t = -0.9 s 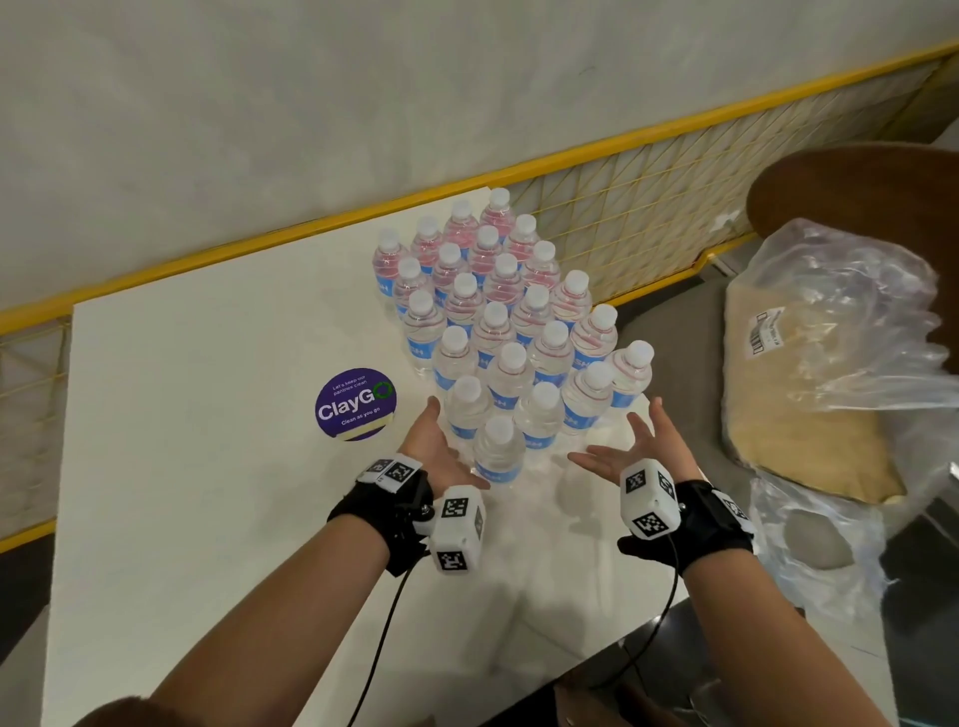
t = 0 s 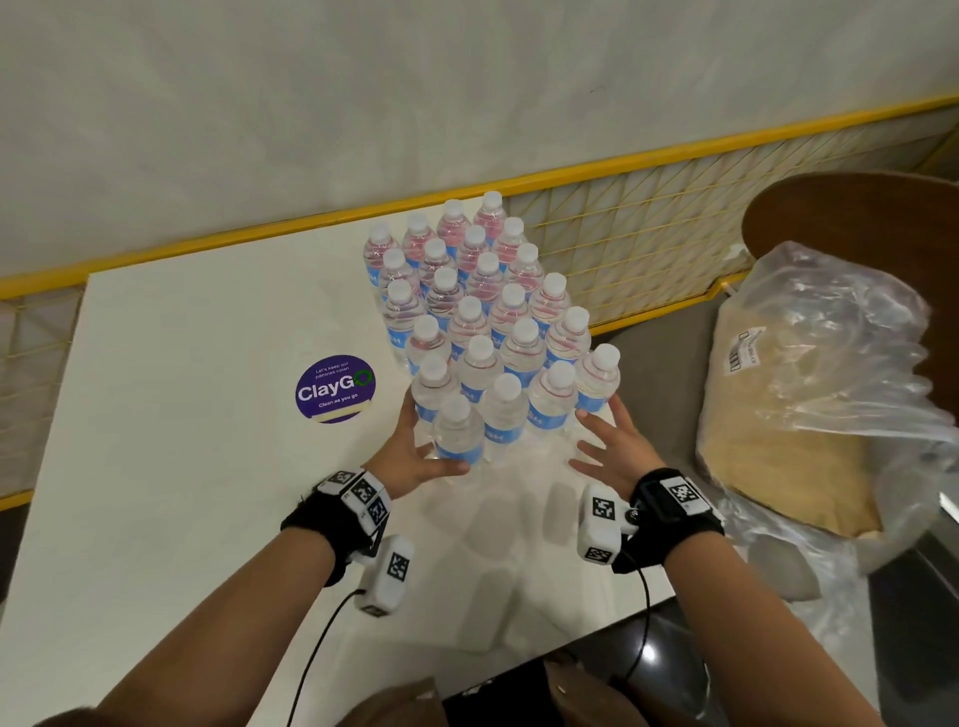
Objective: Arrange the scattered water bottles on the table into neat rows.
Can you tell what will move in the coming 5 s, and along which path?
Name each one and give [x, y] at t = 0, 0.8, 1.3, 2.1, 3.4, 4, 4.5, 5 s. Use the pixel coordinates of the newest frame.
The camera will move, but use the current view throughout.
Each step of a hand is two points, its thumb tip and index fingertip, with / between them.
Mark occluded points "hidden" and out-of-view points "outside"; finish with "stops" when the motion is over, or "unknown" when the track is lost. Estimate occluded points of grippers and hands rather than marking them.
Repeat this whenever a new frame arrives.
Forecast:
left hand: [469, 465]/[426, 381] [424, 464]/[409, 383] [412, 387]/[380, 317] [403, 371]/[401, 340] [449, 475]/[409, 379] [459, 477]/[411, 376] [455, 474]/[421, 386] [436, 470]/[404, 382]
right hand: [575, 414]/[600, 388] [572, 418]/[603, 386] [577, 421]/[589, 379] [574, 425]/[593, 393] [564, 426]/[586, 387] [565, 430]/[575, 391] [566, 423]/[594, 389] [581, 423]/[606, 402]

